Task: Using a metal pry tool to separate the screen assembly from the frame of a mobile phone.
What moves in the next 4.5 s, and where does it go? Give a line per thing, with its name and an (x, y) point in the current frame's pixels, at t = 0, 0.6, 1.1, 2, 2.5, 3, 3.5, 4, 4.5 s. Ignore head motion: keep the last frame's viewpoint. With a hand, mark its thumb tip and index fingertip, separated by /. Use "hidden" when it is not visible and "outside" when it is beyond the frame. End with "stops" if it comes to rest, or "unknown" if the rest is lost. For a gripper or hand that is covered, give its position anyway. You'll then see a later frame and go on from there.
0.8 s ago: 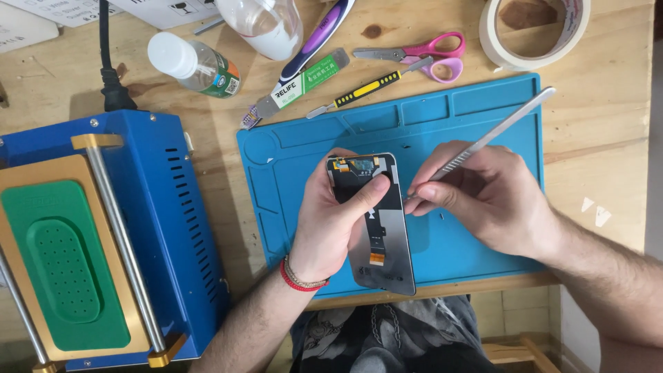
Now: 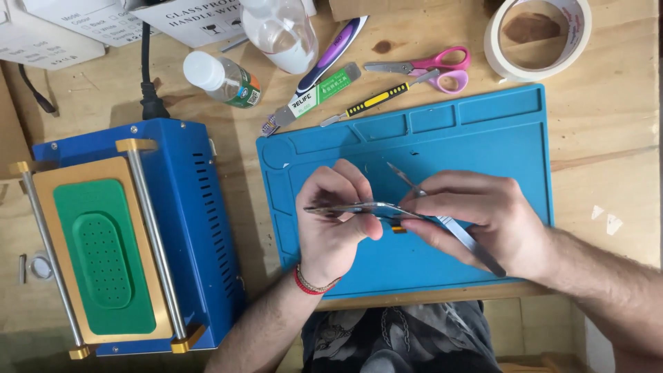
cracked black phone screen assembly: (375, 211) (388, 185) (382, 183) (391, 178) (379, 183) (393, 218) (415, 230) stops
silver metal scalpel pry tool: (448, 221) (473, 197) (466, 197) (469, 194) (456, 198) (454, 199) (446, 211) stops
left hand: (380, 231)/(351, 209) (397, 236)/(344, 139) (383, 239)/(348, 141) (381, 243)/(342, 129) (384, 235)/(342, 128) (400, 268)/(385, 164) (413, 296)/(408, 177) (405, 292)/(406, 177) (408, 290)/(407, 174)
right hand: (407, 228)/(403, 214) (441, 199)/(435, 183) (435, 201)/(429, 185) (439, 201)/(432, 182) (424, 206)/(419, 185) (426, 279)/(419, 174) stops

